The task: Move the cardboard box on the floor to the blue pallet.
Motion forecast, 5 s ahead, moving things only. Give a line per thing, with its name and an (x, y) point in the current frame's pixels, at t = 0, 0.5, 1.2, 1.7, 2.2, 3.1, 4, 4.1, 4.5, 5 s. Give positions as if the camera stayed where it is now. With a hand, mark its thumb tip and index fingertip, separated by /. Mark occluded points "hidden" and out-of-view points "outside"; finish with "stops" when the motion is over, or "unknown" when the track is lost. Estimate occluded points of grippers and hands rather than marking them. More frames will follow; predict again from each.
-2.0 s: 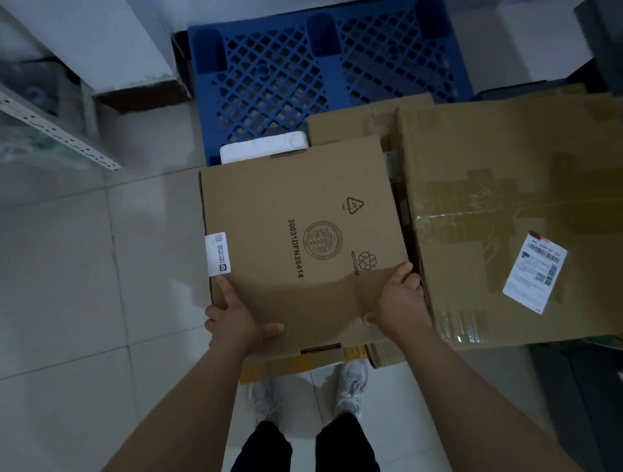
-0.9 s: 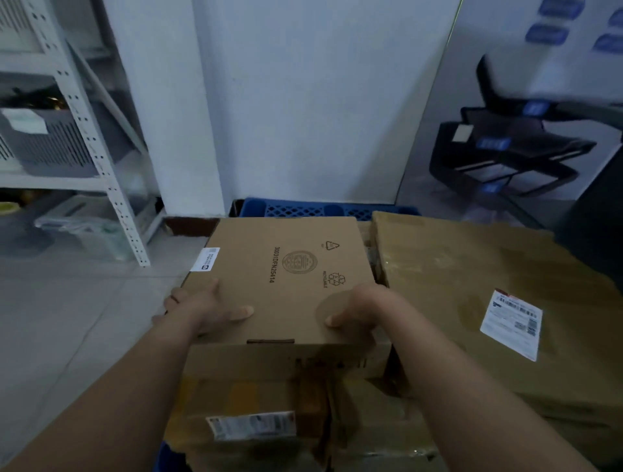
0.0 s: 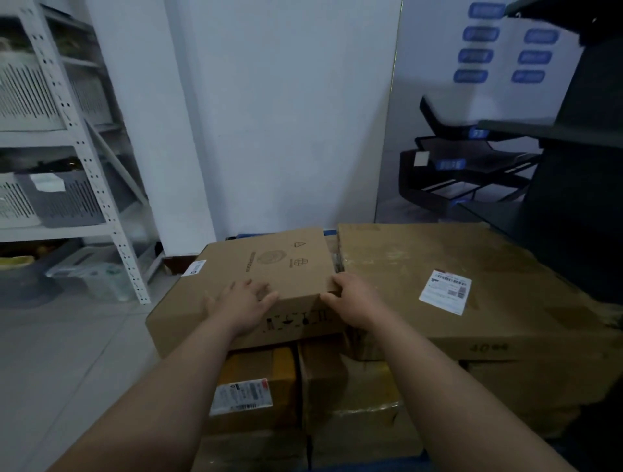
brown cardboard box with recycling symbols: (255, 285) (252, 287) (264, 273) stops
left hand: (277, 289)/(269, 281) (229, 315)/(227, 316) (226, 453)/outside (212, 446)/(187, 437) (254, 466)/outside outside/(325, 462) (446, 441)/(438, 425) (446, 440)/(438, 427) (462, 427)/(459, 407) (397, 421)/(386, 403)
right hand: (320, 293)/(325, 296) (308, 298)/(320, 293) (303, 469)/(300, 464) outside/(301, 449) (346, 470)/(360, 454) (430, 443)/(432, 425) (548, 417)/(569, 400) (552, 423)/(571, 405) (575, 389)/(615, 371) (512, 403)/(546, 404)

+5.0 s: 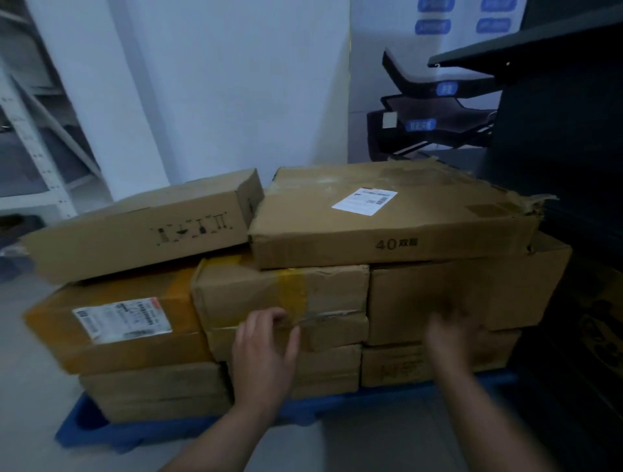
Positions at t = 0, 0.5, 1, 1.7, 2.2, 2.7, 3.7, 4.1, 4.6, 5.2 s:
brown cardboard box with recycling symbols: (151, 226) (151, 226) (151, 226) (151, 226) (151, 226) (157, 215) (189, 218) (188, 225) (176, 227) (146, 223)
large flat taped cardboard box marked 40: (389, 211) (389, 211) (389, 211) (376, 209) (405, 204) (410, 202) stops
left hand: (298, 327)/(288, 310) (103, 309)/(26, 328) (97, 298)/(42, 320) (277, 216)/(268, 220) (296, 215)/(281, 222) (76, 233)/(30, 264) (81, 222)/(51, 248) (64, 231)/(57, 259) (56, 228)/(42, 264) (42, 220)/(12, 253)
right hand: (436, 311)/(475, 311) (211, 301)/(229, 271) (204, 297)/(219, 275) (360, 236)/(393, 211) (393, 227)/(409, 205) (196, 188)/(214, 175) (217, 228)/(256, 206) (240, 206)/(265, 205) (227, 198)/(264, 192) (199, 192)/(222, 189)

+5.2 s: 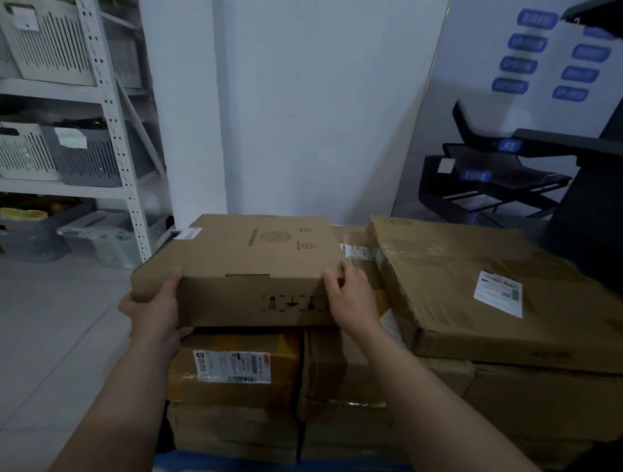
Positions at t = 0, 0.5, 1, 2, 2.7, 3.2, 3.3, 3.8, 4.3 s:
brown cardboard box with recycling symbols: (248, 268) (282, 241) (289, 232) (297, 236) (319, 234) stops
left hand: (180, 268)/(141, 288) (218, 245)/(202, 258) (241, 247)/(218, 246) (262, 247)/(219, 249) (277, 246)/(241, 251) (279, 246)/(247, 251) (278, 247)/(247, 250) (275, 245)/(248, 243) (273, 246)/(245, 239)
right hand: (327, 267)/(339, 260) (349, 246)/(351, 251) (353, 249)/(355, 252) (409, 249)/(413, 237) (380, 251)/(380, 262) (383, 261)/(391, 266) (385, 260)/(393, 263) (404, 270)/(414, 269) (396, 257)/(415, 249)

